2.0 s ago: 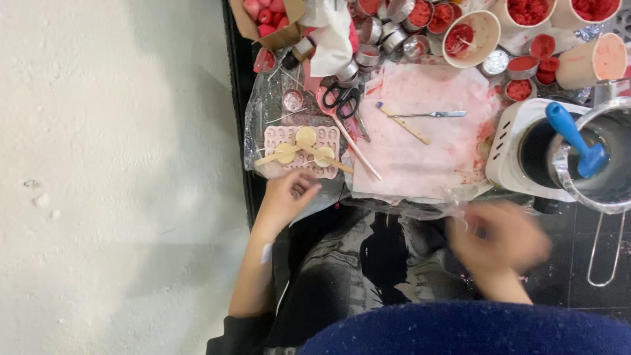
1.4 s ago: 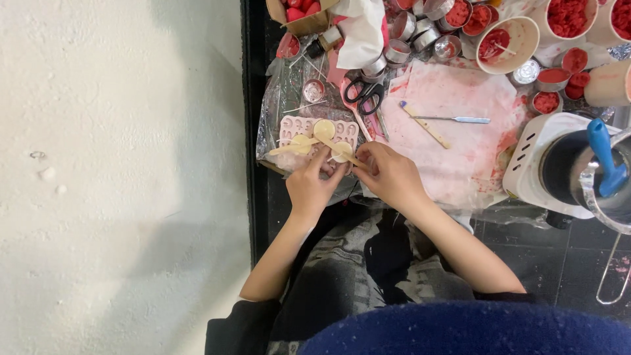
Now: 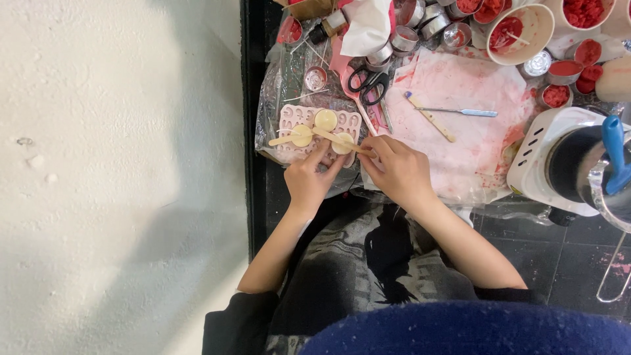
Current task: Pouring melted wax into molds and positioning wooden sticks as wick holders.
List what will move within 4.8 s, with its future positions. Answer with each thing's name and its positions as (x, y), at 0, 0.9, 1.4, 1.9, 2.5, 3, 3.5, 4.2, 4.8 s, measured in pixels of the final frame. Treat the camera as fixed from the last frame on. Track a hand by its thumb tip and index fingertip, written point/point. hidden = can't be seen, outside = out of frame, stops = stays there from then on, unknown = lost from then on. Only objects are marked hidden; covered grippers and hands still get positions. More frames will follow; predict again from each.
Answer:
small cream wax mold with wick: (342, 143) (343, 144) (361, 143) (395, 136) (395, 139) (402, 140) (426, 141) (433, 153) (438, 166)
wooden wick holder stick: (342, 142) (333, 144) (409, 117) (427, 142) (434, 142) (436, 136) stops
left hand: (343, 154)/(330, 138) (346, 155)/(334, 144) (360, 156)/(350, 139) (393, 152)/(387, 124) (391, 154)/(384, 128) (393, 154)/(391, 126) (408, 153)/(415, 125) (415, 162)/(422, 136) (417, 176)/(430, 154)
right hand: (361, 155)/(366, 146) (363, 153)/(367, 149) (427, 142)/(435, 142) (443, 159)/(449, 158) (445, 161)/(451, 157) (424, 162)/(431, 148) (424, 160)/(433, 138) (432, 166)/(439, 150) (436, 178)/(446, 165)

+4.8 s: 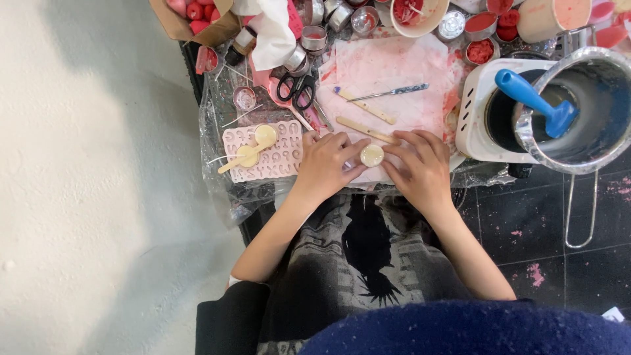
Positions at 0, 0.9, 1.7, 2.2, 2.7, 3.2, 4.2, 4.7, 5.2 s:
small cream wax mold with wick: (372, 155) (386, 159) (446, 154) stops
steel melting pot with wire handle: (578, 110) (578, 110) (547, 117) (520, 118) (480, 130) (470, 131) (464, 134) (466, 131) (504, 123)
blue silicone spatula: (537, 103) (537, 103) (537, 103) (503, 118) (476, 133) (462, 135) (449, 138) (450, 136) (474, 126)
left hand: (366, 166)/(369, 142) (381, 173)/(385, 145) (468, 129)/(476, 57) (489, 117)/(489, 110) (474, 147)/(478, 133) (467, 151)/(473, 135) (461, 154)/(468, 140) (464, 155)/(469, 140) (492, 145)/(499, 128)
right hand: (384, 163)/(387, 149) (585, 204)/(599, 204) (536, 194)/(534, 193) (522, 191)/(529, 188) (498, 199)/(509, 189) (485, 194)/(499, 186) (479, 194)/(493, 192) (481, 193)/(495, 188) (499, 189)/(512, 187)

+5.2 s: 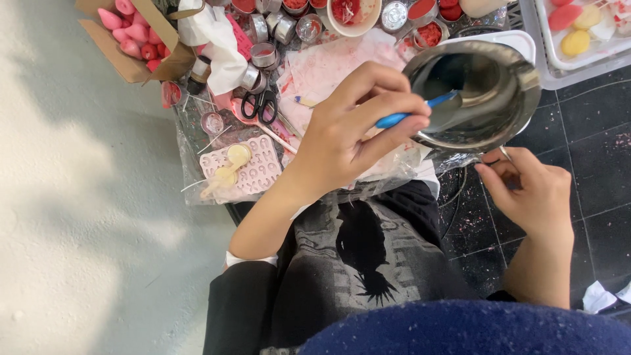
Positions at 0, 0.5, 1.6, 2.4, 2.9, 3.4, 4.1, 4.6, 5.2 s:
steel melting pot with wire handle: (470, 96) (528, 71) (552, 61) stops
blue silicone spatula: (419, 107) (495, 72) (500, 50) stops
left hand: (420, 126)/(422, 108) (506, 65)/(507, 47) (391, 161)/(389, 105) (391, 146)/(391, 100) (392, 146)/(392, 100) (389, 145)/(389, 97) stops
right hand: (478, 164)/(491, 160) (526, 155)/(527, 149) (564, 141)/(600, 126) (555, 143)/(602, 118) (557, 147)/(601, 120) (552, 145)/(596, 122) (553, 150)/(593, 122) stops

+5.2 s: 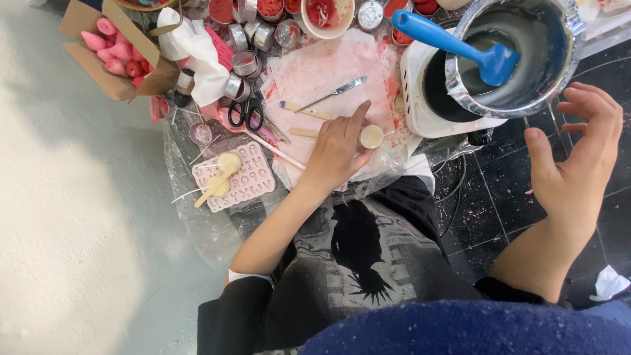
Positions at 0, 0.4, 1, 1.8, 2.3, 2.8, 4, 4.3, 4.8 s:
small cream wax mold with wick: (372, 136) (370, 136) (341, 119) (291, 67) (283, 65) (274, 109) (277, 106) (289, 79) (288, 62)
left hand: (372, 149)/(366, 101) (372, 147)/(361, 99) (349, 136)/(321, 77) (307, 88)/(238, 10) (298, 89)/(237, 12) (289, 128)/(234, 73) (273, 131)/(232, 63) (277, 118)/(229, 58) (286, 95)/(236, 40)
right hand: (534, 141)/(569, 111) (533, 139)/(571, 110) (508, 134)/(566, 97) (513, 123)/(554, 95) (425, 151)/(440, 144) (303, 130)/(295, 86) (289, 124)/(285, 85) (298, 103)/(287, 57) (305, 83)/(283, 33)

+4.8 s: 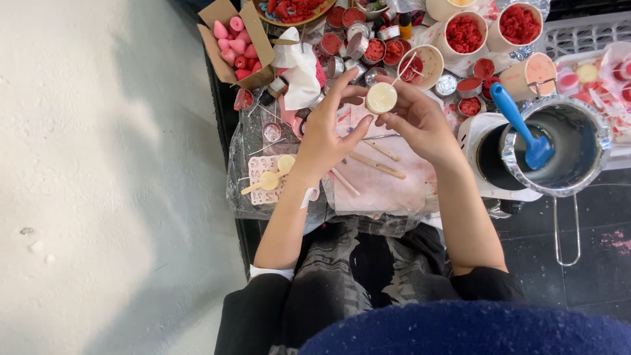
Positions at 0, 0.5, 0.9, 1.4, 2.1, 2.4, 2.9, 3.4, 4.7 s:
small cream wax mold with wick: (381, 98) (379, 110) (374, 115) (372, 119) (362, 141) (360, 153) (342, 174) (308, 191) (300, 192)
small cream wax mold with wick: (268, 180) (268, 180) (268, 180) (268, 180) (268, 180) (268, 180) (268, 180) (268, 180) (254, 187)
wooden wick holder stick: (263, 182) (263, 182) (263, 182) (263, 182) (263, 182) (263, 182) (263, 182) (263, 182) (251, 188)
left hand: (371, 121)/(356, 69) (360, 114)/(374, 86) (356, 126)/(383, 101) (354, 122)/(368, 104) (359, 158)/(349, 122) (357, 169)/(347, 133) (337, 190)/(323, 157) (278, 195)/(273, 187) (265, 197)/(245, 182)
right hand: (383, 118)/(380, 77) (382, 129)/(379, 91) (380, 134)/(376, 99) (375, 137)/(371, 102) (366, 157)/(362, 128) (365, 170)/(362, 138) (346, 188)/(342, 161) (314, 203)/(306, 181) (306, 205)/(300, 181)

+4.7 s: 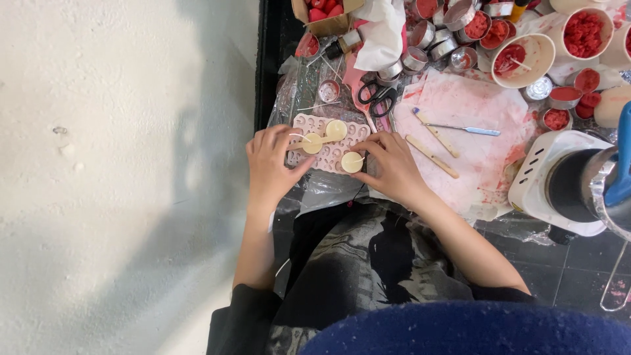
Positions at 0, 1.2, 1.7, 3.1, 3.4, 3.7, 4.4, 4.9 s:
small cream wax mold with wick: (352, 162) (352, 161) (353, 162) (358, 166) (492, 178) outside outside outside
small cream wax mold with wick: (312, 143) (303, 142) (303, 148) (283, 150) (382, 160) (470, 176) outside outside
wooden wick holder stick: (309, 144) (306, 142) (307, 148) (293, 149) (396, 166) (483, 187) outside outside
left hand: (314, 157)/(297, 135) (307, 155)/(298, 130) (306, 160)/(300, 135) (292, 166)/(281, 136) (387, 185)/(400, 147) (493, 206)/(522, 176) outside outside
right hand: (354, 176)/(356, 150) (355, 176)/(357, 150) (356, 175)/(359, 150) (360, 179)/(368, 154) (480, 198)/(508, 167) (617, 265)/outside outside outside

